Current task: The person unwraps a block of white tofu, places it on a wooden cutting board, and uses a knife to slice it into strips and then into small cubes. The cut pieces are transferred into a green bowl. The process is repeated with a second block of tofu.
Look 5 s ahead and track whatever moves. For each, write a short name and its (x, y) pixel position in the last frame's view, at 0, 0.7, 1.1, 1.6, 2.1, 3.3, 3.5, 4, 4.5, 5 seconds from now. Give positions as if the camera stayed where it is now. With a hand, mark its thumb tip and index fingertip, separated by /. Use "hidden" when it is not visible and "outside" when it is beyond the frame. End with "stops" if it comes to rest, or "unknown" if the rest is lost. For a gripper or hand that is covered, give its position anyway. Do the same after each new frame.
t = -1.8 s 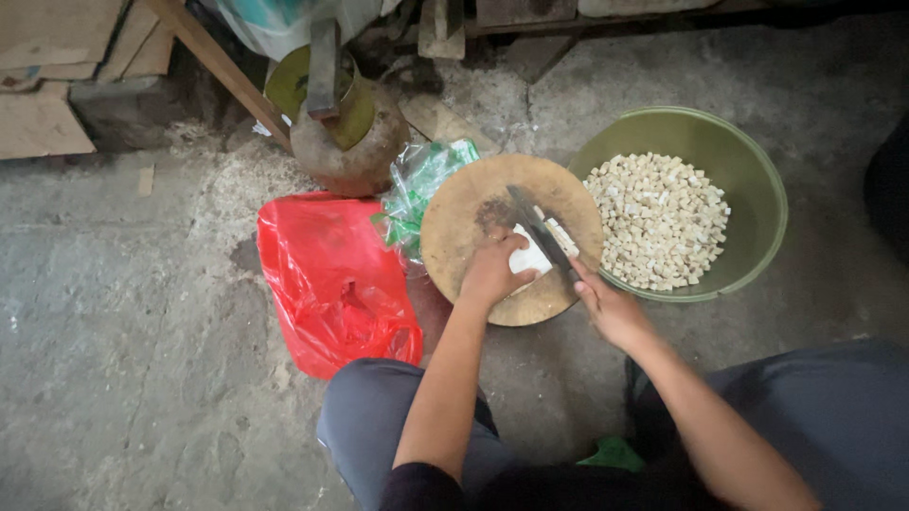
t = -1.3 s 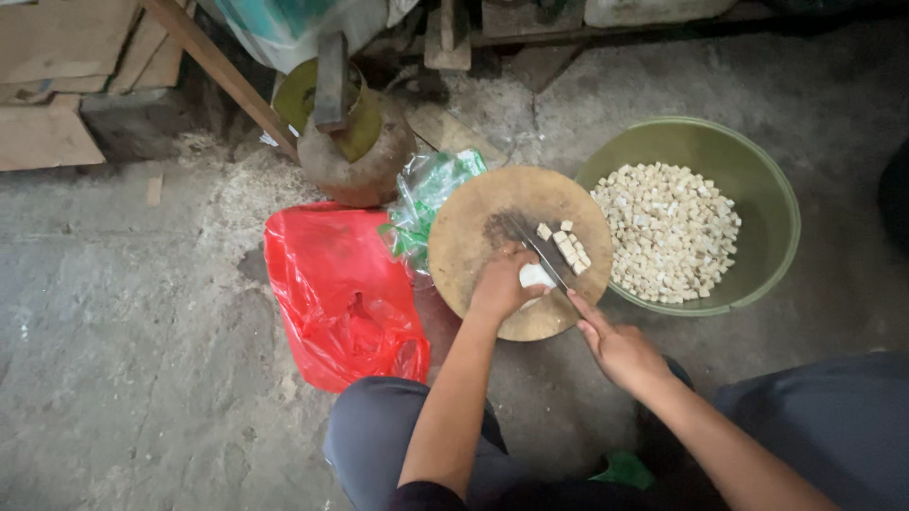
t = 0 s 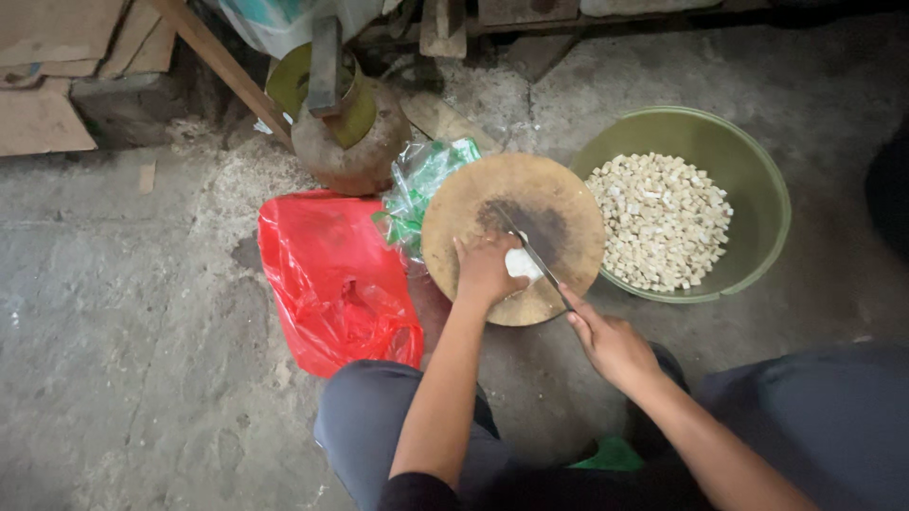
kitchen knife: (544, 271) (547, 257) (542, 277) (540, 267) (533, 269) (533, 284) (533, 283) (558, 248) (543, 270) (520, 280)
small white tofu block: (521, 264) (520, 261) (516, 270) (516, 270) (512, 272) (510, 276) (512, 277) (509, 276) stops
left hand: (524, 283)/(518, 246) (525, 284)/(514, 252) (525, 287)/(516, 256) (522, 290)/(513, 255) (519, 291)/(511, 258) (521, 293)/(509, 260) (523, 295)/(512, 263) (519, 295)/(506, 266) stops
right hand: (570, 320)/(565, 285) (573, 295)/(569, 267) (565, 326)/(560, 289) (559, 300)/(556, 274) (556, 323)/(552, 288) (561, 335)/(556, 299) (554, 333)/(551, 296) (586, 283)/(584, 258) (561, 312)/(563, 277) (545, 331)/(541, 296)

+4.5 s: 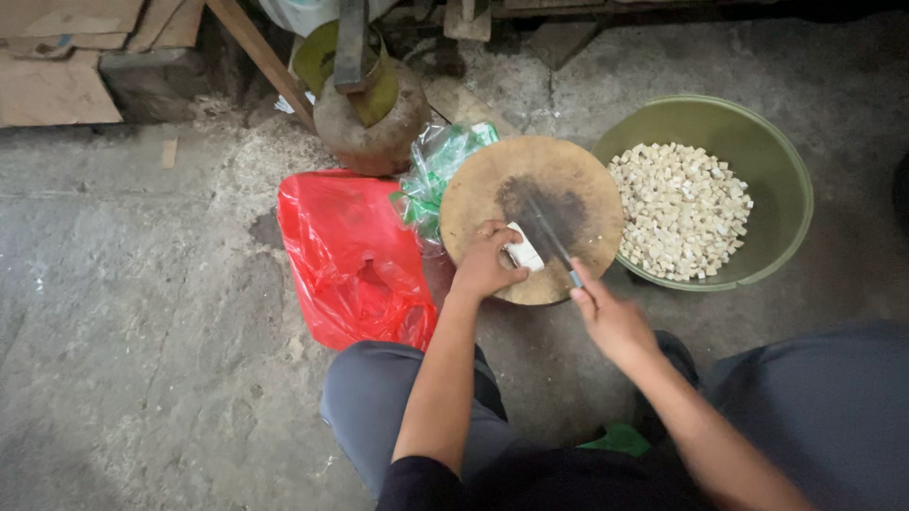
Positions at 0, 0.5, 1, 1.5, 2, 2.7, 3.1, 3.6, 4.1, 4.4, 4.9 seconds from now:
kitchen knife: (560, 250) (536, 260) (543, 250) (538, 262) (533, 257) (632, 200) (699, 205) (754, 161) (814, 166) (745, 192) (759, 224)
small white tofu block: (523, 251) (520, 258) (523, 259) (520, 257) (526, 259) (540, 244) (563, 219) hidden hidden hidden hidden
left hand: (525, 272)/(519, 240) (528, 273)/(519, 244) (530, 272)/(520, 243) (528, 272)/(517, 246) (533, 274)/(521, 247) (569, 279)/(528, 211) (593, 242)/(544, 175) (639, 127)/(618, 106) (752, 178)/(716, 113) (521, 134)/(469, 98) (346, 321)/(346, 318)
right hand: (575, 291)/(579, 258) (558, 310)/(556, 276) (568, 294)/(566, 264) (559, 309)/(558, 275) (550, 298)/(550, 267) (679, 228)/(671, 198) (735, 263)/(744, 221) (785, 240)/(791, 192) (821, 243)/(842, 195) (770, 249)/(790, 214) (797, 305)/(814, 270)

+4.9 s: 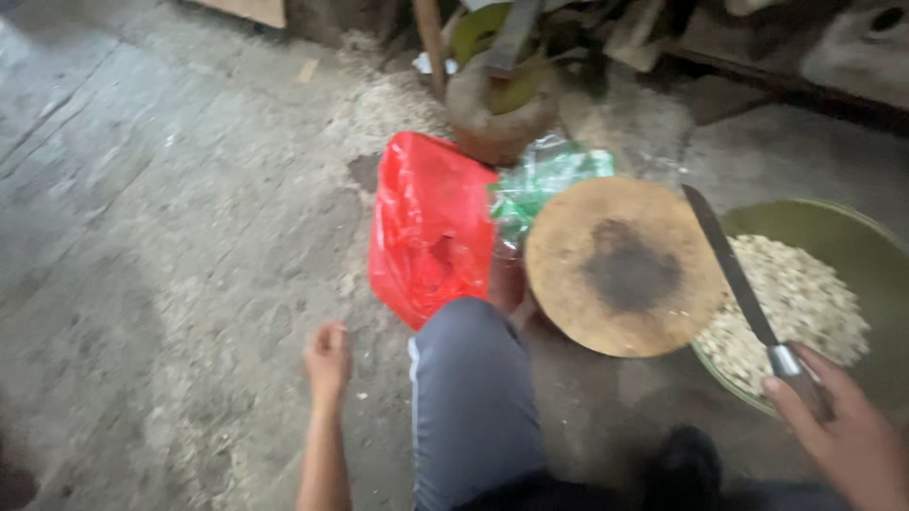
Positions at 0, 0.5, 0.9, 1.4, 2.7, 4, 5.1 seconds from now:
kitchen knife: (746, 301) (879, 323) (847, 388) (858, 378) (731, 231) (622, 238) (637, 301)
long white tofu block: hidden hidden hidden hidden (589, 300) (575, 314) (610, 257)
clear plastic wrapper with green print: hidden hidden hidden hidden (589, 300) (575, 314) (610, 257)
red plastic bag: (433, 227) (478, 256) (422, 294) (402, 296) (369, 266) stops
left hand: (338, 325)/(339, 321) (495, 271)/(495, 265) (416, 256)/(422, 252) (382, 282)/(395, 279) (584, 284)/(591, 255) (584, 289)/(582, 271) (487, 243)/(565, 254)
right hand: (771, 388)/(797, 356) (831, 426)/(855, 419) (844, 436)/(862, 434) (858, 440)/(871, 438) (722, 284)/(704, 292) (602, 307)/(632, 302) (640, 265)/(620, 294)

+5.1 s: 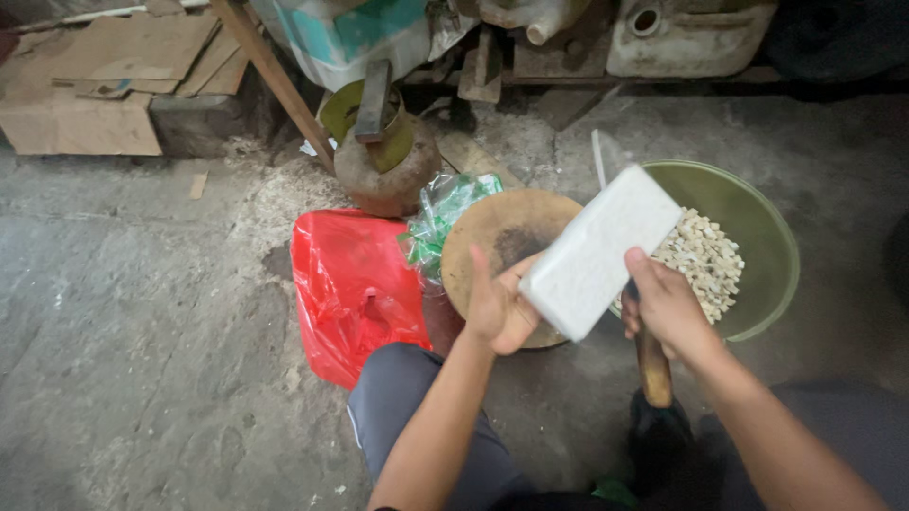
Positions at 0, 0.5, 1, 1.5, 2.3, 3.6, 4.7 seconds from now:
kitchen knife: (632, 291) (622, 303) (601, 312) (568, 316) (534, 338) (567, 257) (554, 230)
long white tofu block: (601, 251) (596, 244) (592, 235) (573, 239) (473, 242) (518, 268) (501, 247)
clear plastic wrapper with green print: (601, 251) (594, 244) (591, 236) (573, 240) (476, 242) (518, 276) (554, 313)
left hand: (479, 251)/(557, 253) (577, 273)/(573, 251) (575, 263)/(569, 244) (558, 255)/(558, 237) (448, 210)/(502, 207) (471, 251)/(513, 235) (467, 235)/(487, 219)
right hand: (631, 256)/(614, 286) (599, 267)/(594, 284) (578, 295)/(579, 311) (555, 332)/(576, 346) (561, 361)/(555, 381) (565, 269)/(561, 258) (589, 427)/(601, 419)

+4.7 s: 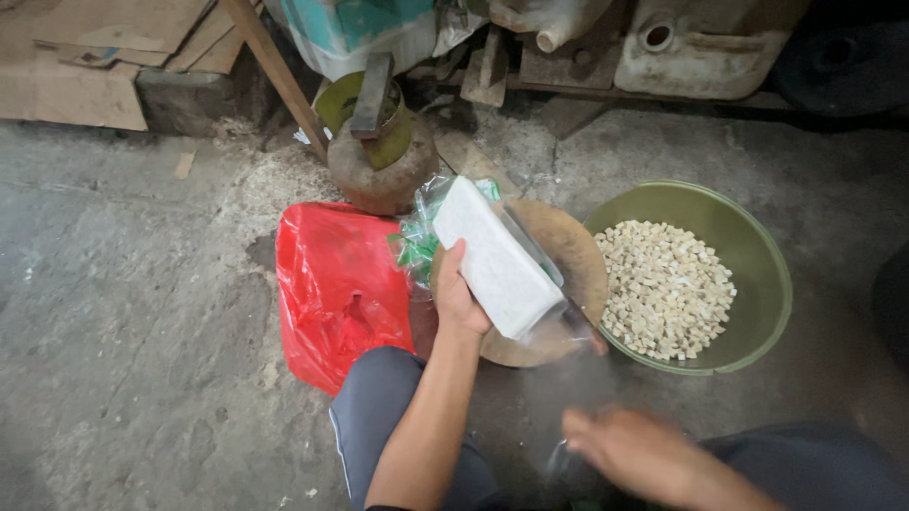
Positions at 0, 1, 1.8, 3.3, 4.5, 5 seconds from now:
kitchen knife: (551, 273) (551, 273) (551, 273) (539, 312) (555, 287) (541, 277)
long white tofu block: (497, 260) (573, 345) (497, 292) (510, 280) stops
clear plastic wrapper with green print: (547, 329) (642, 288) (654, 275) (443, 206) stops
left hand: (462, 244)/(484, 229) (572, 309)/(574, 272) (600, 315)/(557, 237) (505, 273)/(493, 275) (527, 318)/(497, 229) (527, 317)/(498, 230)
right hand: (576, 450)/(588, 441) (630, 303)/(631, 267) (643, 293)/(654, 261) (552, 353)/(570, 322) (575, 337)/(589, 314) (561, 331)/(575, 314)

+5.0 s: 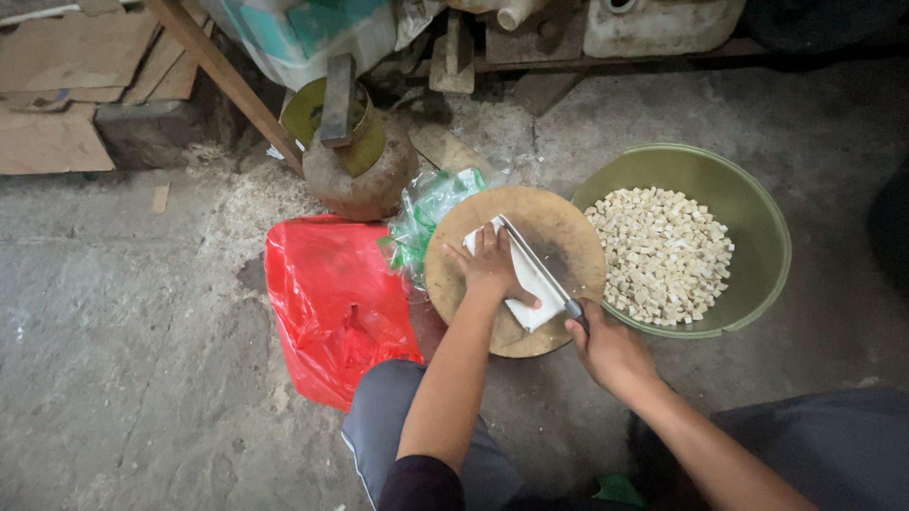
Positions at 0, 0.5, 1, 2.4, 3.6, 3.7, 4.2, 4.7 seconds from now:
kitchen knife: (548, 277) (545, 271) (546, 274) (541, 275) (553, 291) (548, 285) (535, 276) (587, 349)
right hand: (571, 323)/(583, 302) (570, 313)/(588, 307) (568, 315)/(584, 311) (563, 319)/(578, 313) (579, 342)/(593, 331) (567, 332)/(584, 323) (552, 316)/(570, 314) (628, 415)/(646, 411)

